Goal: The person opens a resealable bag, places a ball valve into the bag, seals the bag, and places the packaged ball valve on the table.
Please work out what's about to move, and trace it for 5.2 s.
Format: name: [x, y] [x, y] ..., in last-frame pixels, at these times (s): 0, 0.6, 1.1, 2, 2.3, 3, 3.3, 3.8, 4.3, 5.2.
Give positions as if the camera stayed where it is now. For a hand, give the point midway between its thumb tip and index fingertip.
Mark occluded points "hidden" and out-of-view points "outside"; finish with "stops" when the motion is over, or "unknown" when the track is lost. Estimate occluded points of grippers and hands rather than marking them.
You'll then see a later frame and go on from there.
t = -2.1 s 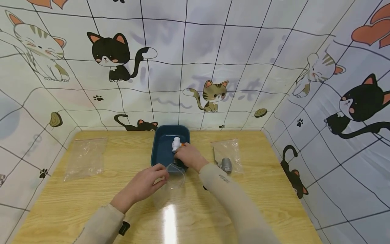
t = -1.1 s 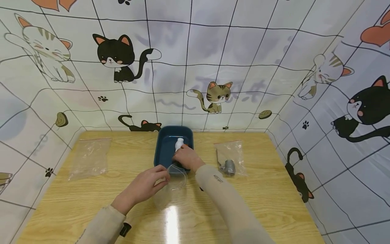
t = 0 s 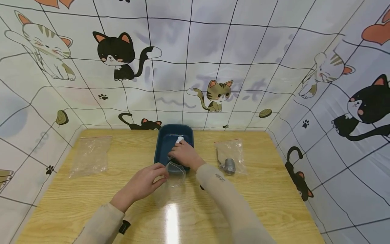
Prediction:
metal ball valve with blue handle: hidden [177, 155] [184, 153] [186, 162] [182, 164] [179, 172] [179, 174] [177, 178] stops
left hand: [170, 180] [172, 179] [173, 176] [175, 175] [176, 175] [176, 175] [176, 175] [177, 173] [176, 173] [176, 170]
right hand: [173, 157] [180, 154] [188, 155] [187, 164] [184, 167] [181, 166] [179, 169] [177, 171] [177, 174] [180, 172]

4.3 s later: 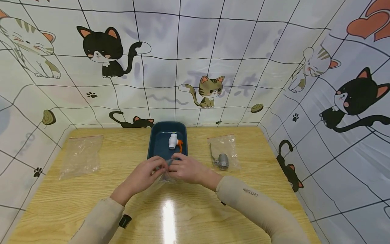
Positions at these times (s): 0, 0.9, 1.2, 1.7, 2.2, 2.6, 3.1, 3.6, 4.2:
clear resealable bag: [166, 178] [167, 177] [167, 176] [171, 177] [175, 176] stops
metal ball valve with blue handle: [169, 176] [168, 176] [166, 177] [171, 182] [175, 182] stops
right hand: [170, 171] [174, 169] [173, 175] [174, 173] [188, 166] [192, 161] [179, 168] [176, 166] [172, 166]

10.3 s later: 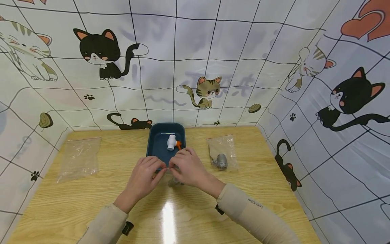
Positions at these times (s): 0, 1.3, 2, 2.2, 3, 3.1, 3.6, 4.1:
right hand: [172, 168] [177, 164] [180, 165] [182, 165] [182, 165] [183, 165] [187, 164] [189, 163]

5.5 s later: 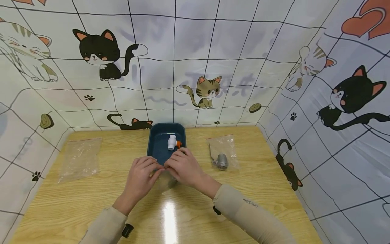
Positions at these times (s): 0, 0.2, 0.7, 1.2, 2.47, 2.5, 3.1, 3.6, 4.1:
clear resealable bag: [171, 178] [171, 178] [171, 178] [171, 177] [171, 177] [171, 177] [174, 177] [195, 173] [201, 170]
metal ball valve with blue handle: [172, 182] [173, 182] [174, 182] [174, 181] [174, 180] [174, 180] [182, 183] [201, 182] [206, 180]
left hand: [166, 170] [166, 171] [166, 171] [163, 170] [162, 171] [162, 171] [158, 172] [151, 172] [148, 173]
right hand: [167, 168] [168, 168] [177, 166] [188, 163] [183, 171] [183, 171] [187, 168] [206, 164] [213, 165]

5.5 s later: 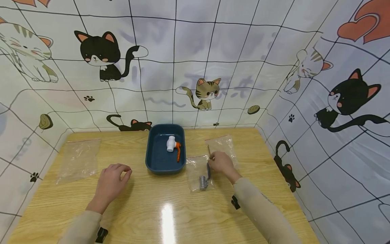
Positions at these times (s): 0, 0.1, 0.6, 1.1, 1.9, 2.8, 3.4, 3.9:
clear resealable bag: [79, 161] [79, 161] [79, 161] [79, 161] [108, 170] [120, 178] [123, 181] [125, 182]
left hand: [133, 172] [128, 170] [102, 166] [100, 168] [119, 171] [106, 165] [107, 171] [105, 173]
right hand: [211, 160] [211, 160] [202, 156] [195, 155] [192, 153] unknown

